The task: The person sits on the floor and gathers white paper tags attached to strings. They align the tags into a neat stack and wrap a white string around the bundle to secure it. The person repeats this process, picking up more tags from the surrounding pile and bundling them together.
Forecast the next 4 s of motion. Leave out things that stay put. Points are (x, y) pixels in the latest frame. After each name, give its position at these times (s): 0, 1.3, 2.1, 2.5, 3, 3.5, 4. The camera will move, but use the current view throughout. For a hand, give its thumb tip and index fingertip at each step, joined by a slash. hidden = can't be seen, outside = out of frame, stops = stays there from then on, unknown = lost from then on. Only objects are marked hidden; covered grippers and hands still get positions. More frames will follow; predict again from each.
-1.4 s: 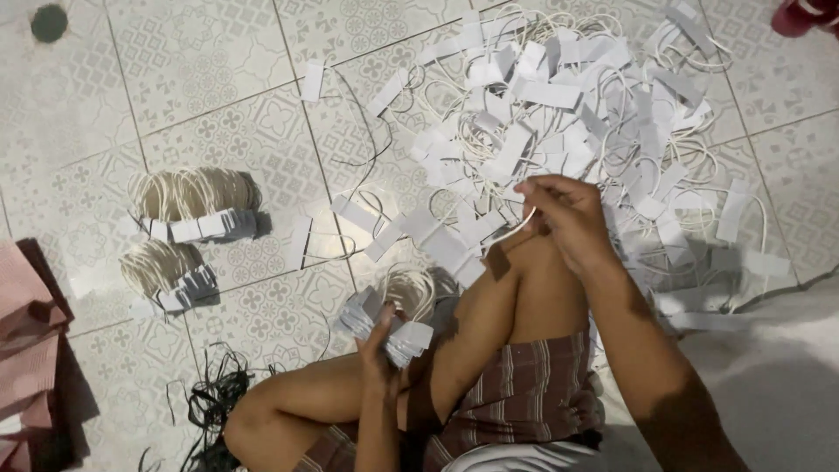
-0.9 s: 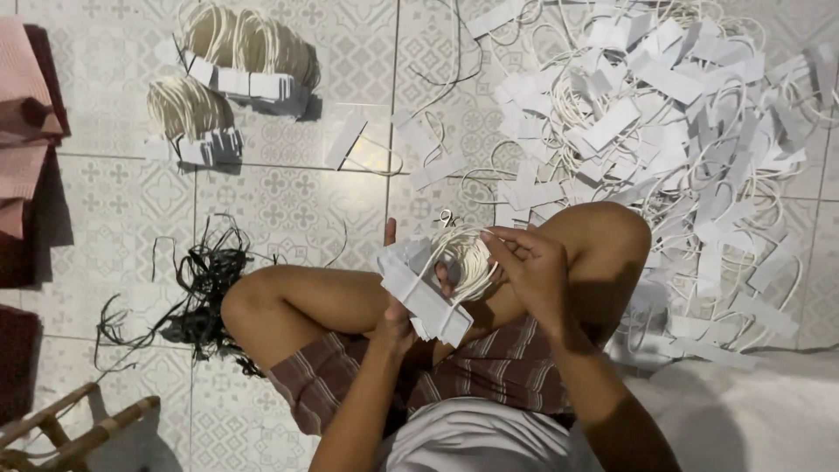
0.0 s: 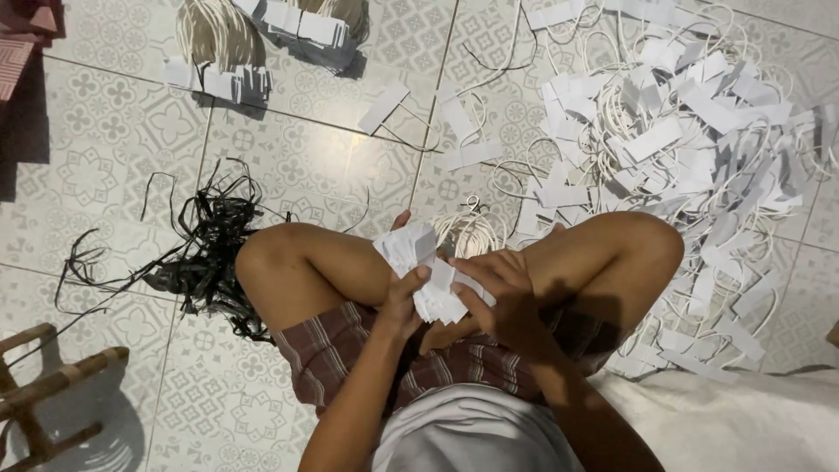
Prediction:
stack of white paper tags with string loops: (439, 266) (435, 280) (410, 266) (420, 264) (441, 241) (437, 226) (452, 218)
left hand: (430, 268)/(409, 210) (413, 290)/(409, 215) (368, 271)/(385, 197) (380, 274)/(390, 190) (404, 245)/(416, 180) (406, 216)/(413, 172) (426, 207)/(423, 169)
right hand: (453, 283)/(448, 265) (460, 282)/(474, 230) (473, 261)/(462, 223) (486, 257)/(473, 214) (517, 237)/(505, 200) (631, 163)/(609, 155) (616, 159)/(608, 151)

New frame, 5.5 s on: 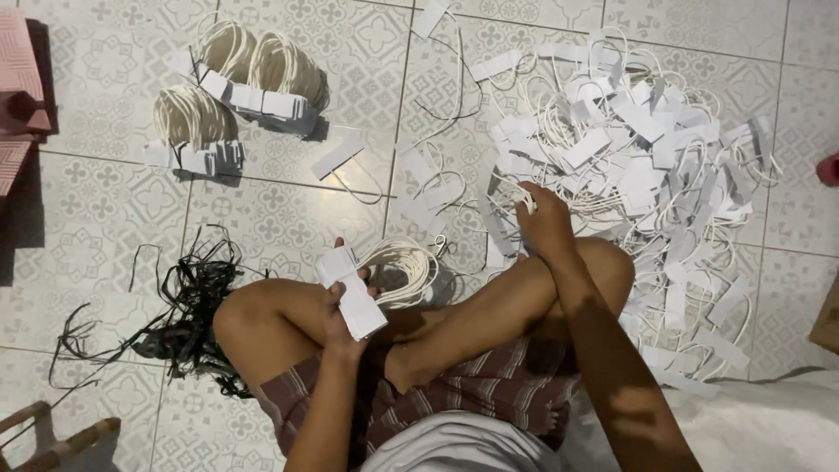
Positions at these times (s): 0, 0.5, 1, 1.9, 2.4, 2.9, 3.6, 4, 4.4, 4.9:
stack of white paper tags with string loops: (375, 283) (358, 293) (362, 279) (366, 276) (380, 279) (391, 291) (384, 296) (385, 300) (395, 300) (399, 301)
small bunch of white tags with strings: (506, 207) (474, 218) (480, 221) (479, 227) (454, 273) (429, 293) (455, 285) (455, 271) (443, 279) (432, 293)
left hand: (321, 278)/(354, 256) (321, 291)/(327, 253) (315, 268)/(346, 254) (331, 264)/(356, 253) (376, 273)/(360, 228) (388, 301)/(370, 232) (390, 299)/(390, 256) (397, 301)/(392, 247) (402, 318)/(380, 244) (409, 318)/(366, 240)
right hand: (520, 202)/(521, 185) (505, 212)/(494, 193) (508, 206)/(503, 194) (511, 194)/(500, 187) (472, 221)/(462, 214) (456, 233)/(442, 230) (496, 252)/(493, 249) (449, 269)/(519, 214) (454, 277)/(445, 275) (425, 313)/(433, 287)

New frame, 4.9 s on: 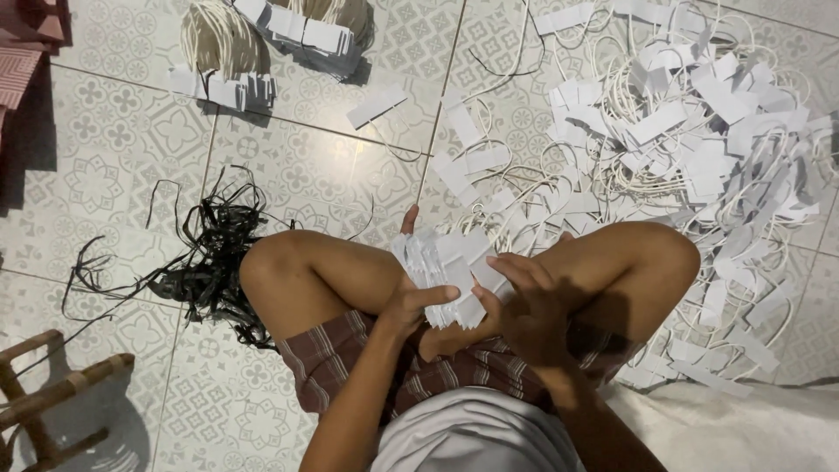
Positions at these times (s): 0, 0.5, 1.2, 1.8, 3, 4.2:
stack of white paper tags with string loops: (448, 275) (448, 271) (450, 280) (449, 280) (454, 245) (445, 246)
left hand: (461, 295)/(416, 204) (454, 265)/(422, 203) (474, 291)/(450, 217) (468, 289)/(447, 220) (437, 241)/(445, 244) (422, 241)/(431, 244)
right hand: (475, 290)/(490, 264) (444, 332)/(459, 266) (454, 343)/(447, 257) (442, 351)/(433, 258) (546, 202)/(558, 179) (583, 148)/(566, 142)

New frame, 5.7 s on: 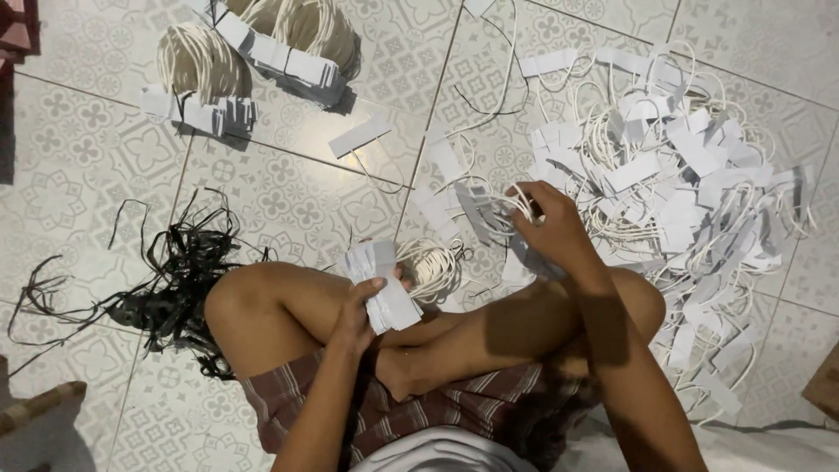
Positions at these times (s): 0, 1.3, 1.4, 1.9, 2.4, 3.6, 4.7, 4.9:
stack of white paper tags with string loops: (401, 279) (393, 315) (407, 315) (429, 311) (416, 311) (424, 316) (425, 313) (426, 320)
small bunch of white tags with strings: (496, 212) (457, 313) (444, 318) (443, 318) (449, 311) (457, 328) (452, 314) hidden
left hand: (393, 277)/(404, 271) (374, 328)/(380, 256) (378, 325)/(384, 258) (422, 311)/(425, 272) (435, 333)/(402, 270) (432, 337)/(407, 272) (435, 329)/(428, 288) (444, 330)/(436, 285)
right hand: (516, 214)/(509, 189) (499, 273)/(499, 257) (481, 283)/(481, 267) (466, 303)/(473, 282) (429, 353)/(447, 318) (438, 366)/(445, 321) (427, 342)/(444, 304) (435, 337)/(457, 297)

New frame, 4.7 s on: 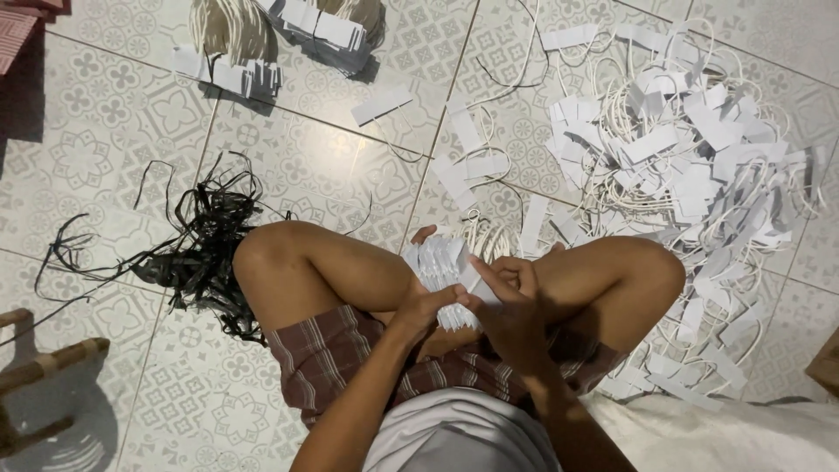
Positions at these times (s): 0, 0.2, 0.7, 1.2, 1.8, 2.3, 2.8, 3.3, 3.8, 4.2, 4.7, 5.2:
stack of white paper tags with string loops: (454, 271) (455, 276) (448, 270) (438, 258) (437, 262) (452, 275) (452, 279) (446, 262) (486, 252) (450, 275) (440, 273) (450, 272)
left hand: (463, 288)/(455, 250) (474, 285)/(466, 243) (459, 266)/(434, 227) (450, 252)/(425, 223) (462, 272)/(431, 210) (482, 299)/(464, 218) (468, 293)/(467, 250) (416, 270)/(441, 252) (451, 257)/(457, 225) (465, 258)/(438, 200) (473, 230)/(458, 233) (467, 261)/(465, 222)
right hand: (457, 297)/(474, 261) (464, 294)/(486, 256) (439, 327)/(460, 261) (447, 333)/(450, 269) (443, 321)/(450, 269) (450, 340)/(473, 240) (451, 356)/(476, 232) (489, 260)/(502, 243) (511, 257)/(504, 262) (431, 307)/(446, 302) (395, 310)/(421, 280) (403, 293)/(437, 273)

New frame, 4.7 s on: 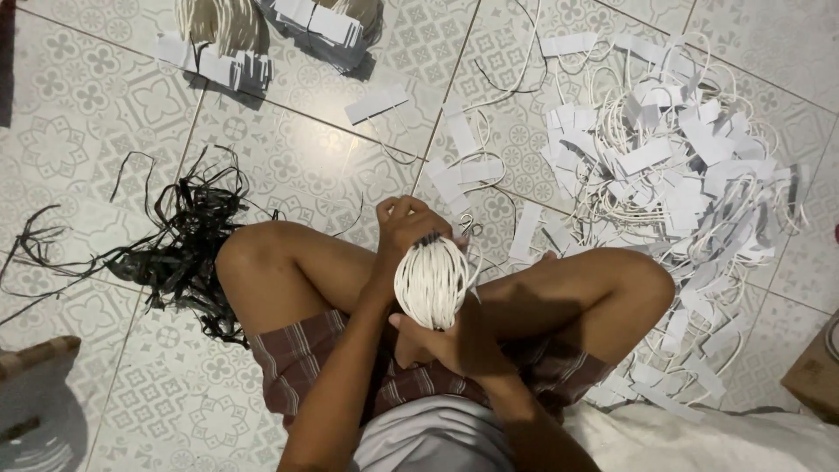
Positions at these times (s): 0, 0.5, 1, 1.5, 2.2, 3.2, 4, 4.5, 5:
stack of white paper tags with string loops: (431, 282) (442, 280) (432, 267) (434, 254) (442, 243) (460, 269) (450, 258) (464, 270) (465, 269)
left hand: (467, 239)/(451, 242) (459, 270)/(458, 230) (456, 228)/(453, 205) (473, 208)/(462, 215) (470, 201)/(460, 205) (442, 270)/(400, 220) (450, 281)/(404, 212) (471, 309)/(413, 218) (480, 303)/(441, 235)
right hand: (385, 320)/(412, 289) (393, 302)/(427, 281) (397, 277)/(430, 290) (404, 275)/(436, 274) (415, 262)/(437, 266) (507, 266)/(516, 295) (476, 255)/(492, 199) (476, 236)/(473, 229) (473, 228)/(475, 227)

